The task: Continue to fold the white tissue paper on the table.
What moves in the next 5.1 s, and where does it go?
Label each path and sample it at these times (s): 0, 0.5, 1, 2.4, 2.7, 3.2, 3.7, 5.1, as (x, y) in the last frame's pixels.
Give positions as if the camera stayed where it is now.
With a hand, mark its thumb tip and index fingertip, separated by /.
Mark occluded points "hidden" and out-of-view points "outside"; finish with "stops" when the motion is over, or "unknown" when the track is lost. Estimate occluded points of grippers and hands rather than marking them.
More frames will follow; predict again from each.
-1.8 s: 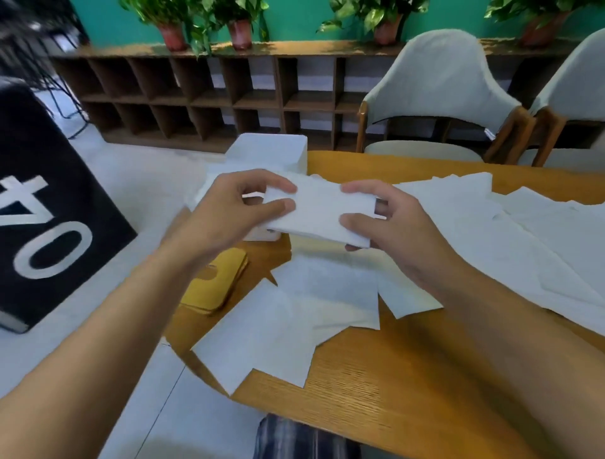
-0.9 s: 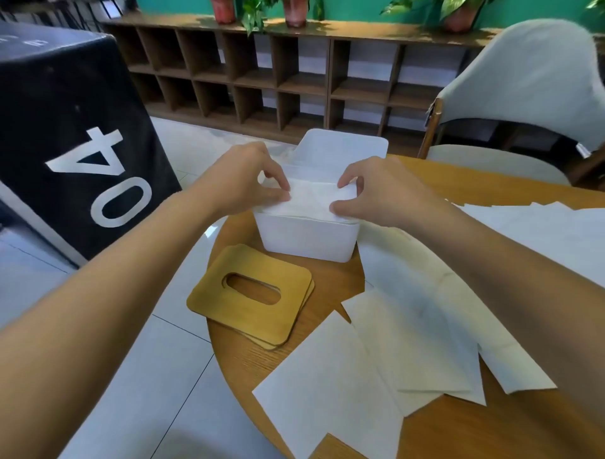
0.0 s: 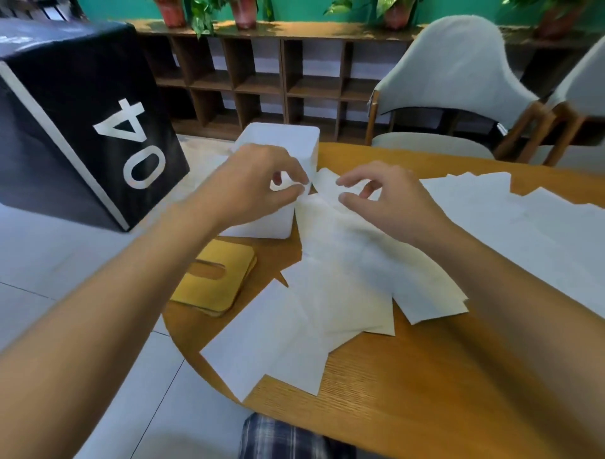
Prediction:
bundle of folded white tissues: hidden (441, 261) (441, 261) (462, 256) (480, 251) (488, 251) (505, 241) (497, 256)
white tissue sheet: (428, 293) (428, 293) (428, 293) (428, 293) (428, 293) (431, 304) (498, 275) hidden
left hand: (302, 187)/(309, 178) (448, 287)/(439, 259) (444, 282)/(437, 270) (456, 245)/(455, 218) (430, 269)/(458, 226) (445, 289)/(461, 293) (491, 259)/(502, 243) (482, 310)/(463, 282)
right hand: (339, 191)/(337, 176) (478, 265)/(472, 252) (478, 277)/(476, 258) (501, 263)/(539, 212) (519, 254)/(508, 240) (513, 255)/(504, 239) (528, 258)/(516, 254) (524, 254)/(518, 238)

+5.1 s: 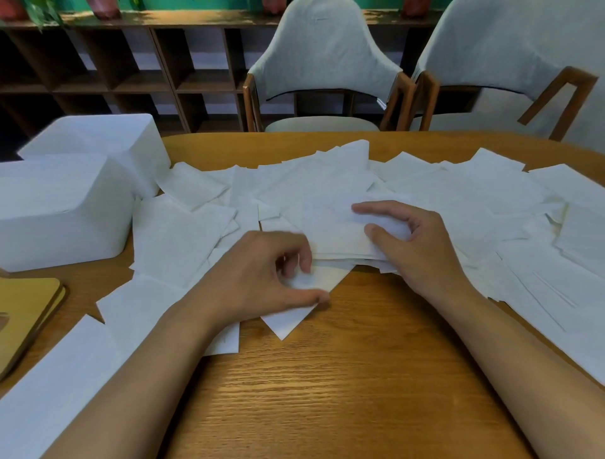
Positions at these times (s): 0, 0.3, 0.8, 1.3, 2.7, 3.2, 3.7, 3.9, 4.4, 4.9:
bundle of folded white tissues: (357, 228) (349, 231) (335, 214) (344, 206) (347, 229) (383, 206) (385, 207) (389, 198) (399, 188) (387, 192)
white tissue sheet: (304, 295) (306, 285) (309, 293) (329, 265) hidden hidden hidden hidden hidden hidden
white tissue sheet: hidden hidden hidden hidden hidden (315, 237) (315, 237) (328, 234) (324, 223) (344, 234)
left hand: (329, 293)/(308, 266) (313, 292)/(311, 286) (305, 261)/(305, 268) (317, 241)/(316, 243) (308, 235)/(293, 192) (336, 251)/(320, 214) (331, 234)/(323, 212) (309, 222)/(309, 220) (279, 209)/(286, 224) (302, 184)/(296, 161)
right hand: (369, 222)/(356, 206) (363, 224)/(349, 210) (377, 209)/(343, 206) (348, 228)/(350, 231) (365, 222)/(353, 208) (401, 200)/(392, 182) (403, 202)/(392, 186) (412, 197)/(402, 175) (425, 197)/(414, 169) (375, 213)/(370, 205)

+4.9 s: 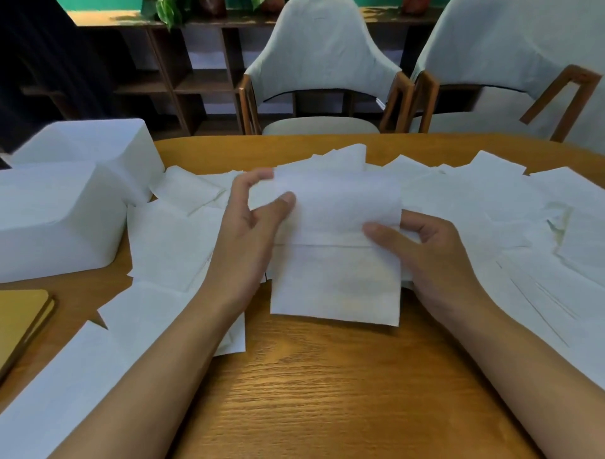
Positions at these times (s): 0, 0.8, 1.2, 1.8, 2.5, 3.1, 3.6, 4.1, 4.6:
bundle of folded white tissues: (382, 200) (359, 208) (360, 202) (354, 219) (349, 236) (376, 212) (385, 204) (377, 209) (382, 202)
white tissue sheet: hidden hidden hidden hidden hidden (320, 246) (344, 238) (348, 255) (347, 261)
left hand: (293, 194)/(287, 171) (317, 221)/(318, 217) (313, 217)/(316, 216) (321, 218)/(313, 205) (317, 228)/(319, 210) (313, 259)/(312, 258) (317, 250)/(315, 248) (348, 275)/(344, 240) (317, 242)/(321, 254)
right hand: (370, 223)/(364, 214) (398, 194)/(380, 203) (357, 239)/(356, 224) (357, 233)/(371, 184) (363, 233)/(372, 179) (393, 215)/(383, 196) (404, 209)/(393, 191) (399, 212)/(387, 193) (407, 208)/(394, 189)

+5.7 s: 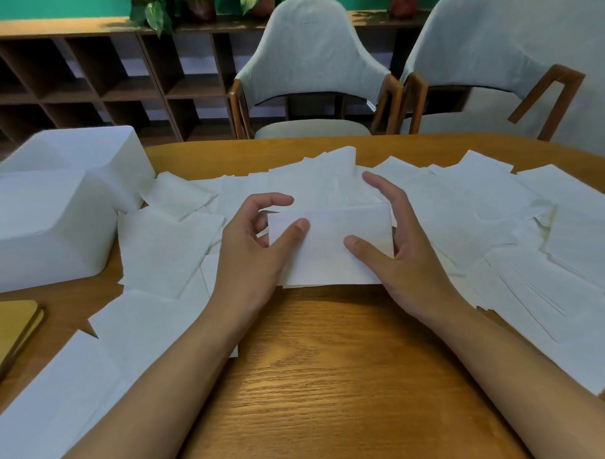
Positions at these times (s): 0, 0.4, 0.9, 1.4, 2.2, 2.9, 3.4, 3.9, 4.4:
bundle of folded white tissues: (333, 244) (347, 229) (375, 208) (371, 213) (368, 219) (349, 200) (344, 206) (342, 228) (363, 218)
white tissue sheet: (366, 269) (366, 269) (366, 269) (372, 260) (327, 253) (359, 272) (331, 270) (333, 264) hidden
left hand: (301, 216)/(291, 199) (316, 229)/(291, 187) (336, 276)/(351, 253) (334, 258)/(343, 257) (289, 209)/(292, 193) (333, 246)/(332, 229) (319, 244)/(318, 229) (316, 227)/(313, 215) (322, 241)/(298, 197)
right hand: (342, 235)/(366, 175) (358, 223)/(368, 175) (387, 211)/(377, 196) (381, 213)/(371, 201) (343, 252)/(343, 244) (361, 227)/(353, 219) (339, 247)/(335, 223) (347, 240)/(358, 177) (379, 218)/(366, 198)

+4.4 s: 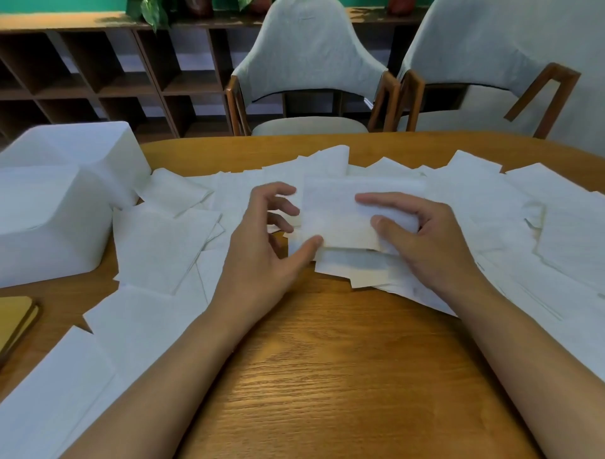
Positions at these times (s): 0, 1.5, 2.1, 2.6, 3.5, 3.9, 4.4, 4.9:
bundle of folded white tissues: (359, 215) (367, 218) (369, 185) (369, 193) (353, 193) (355, 205) (344, 219) (338, 235)
white tissue sheet: (354, 265) (342, 246) (340, 241) (340, 241) (340, 256) (334, 257) (329, 258) (330, 251)
left hand: (318, 237)/(295, 194) (297, 204)/(302, 198) (299, 199)/(260, 163) (328, 235)/(324, 230) (318, 232)/(319, 228) (320, 227)/(312, 201) (319, 229)/(310, 210) (314, 212)/(300, 190)
right hand: (375, 214)/(362, 195) (391, 185)/(354, 197) (371, 205)/(378, 210) (357, 216)/(361, 213) (362, 214)/(355, 203) (345, 239)/(344, 194) (341, 236)/(358, 165) (350, 225)/(368, 160)

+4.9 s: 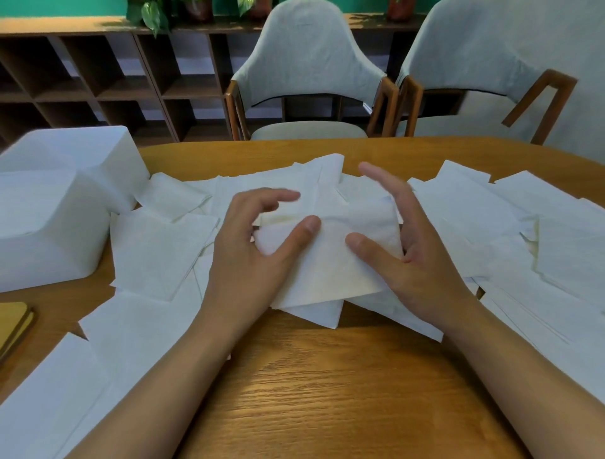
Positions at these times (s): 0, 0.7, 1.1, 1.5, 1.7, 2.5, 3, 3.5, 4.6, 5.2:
bundle of folded white tissues: (336, 241) (339, 235) (341, 236) (361, 218) (359, 219) (339, 238) (335, 244) (340, 235) (365, 215) (371, 208)
long white tissue sheet: (318, 313) (318, 313) (318, 313) (318, 313) (313, 337) (327, 236) (332, 241) (340, 232) hidden hidden
white tissue sheet: hidden (379, 288) (379, 288) (379, 288) (379, 288) (379, 288) (379, 288) (379, 288) (379, 288) (336, 254)
left hand: (312, 219)/(298, 197) (308, 230)/(285, 186) (316, 240)/(324, 219) (334, 284)/(324, 226) (332, 304)/(329, 252) (293, 221)/(280, 206) (310, 233)/(292, 209) (310, 226)/(285, 186) (310, 276)/(328, 267) (261, 222)/(276, 229)
right hand: (348, 232)/(366, 167) (357, 232)/(362, 169) (359, 229)/(352, 193) (378, 215)/(374, 188) (376, 220)/(365, 204) (356, 232)/(349, 227) (345, 231)/(364, 174) (358, 226)/(369, 178) (382, 218)/(370, 201) (391, 215)/(377, 196)

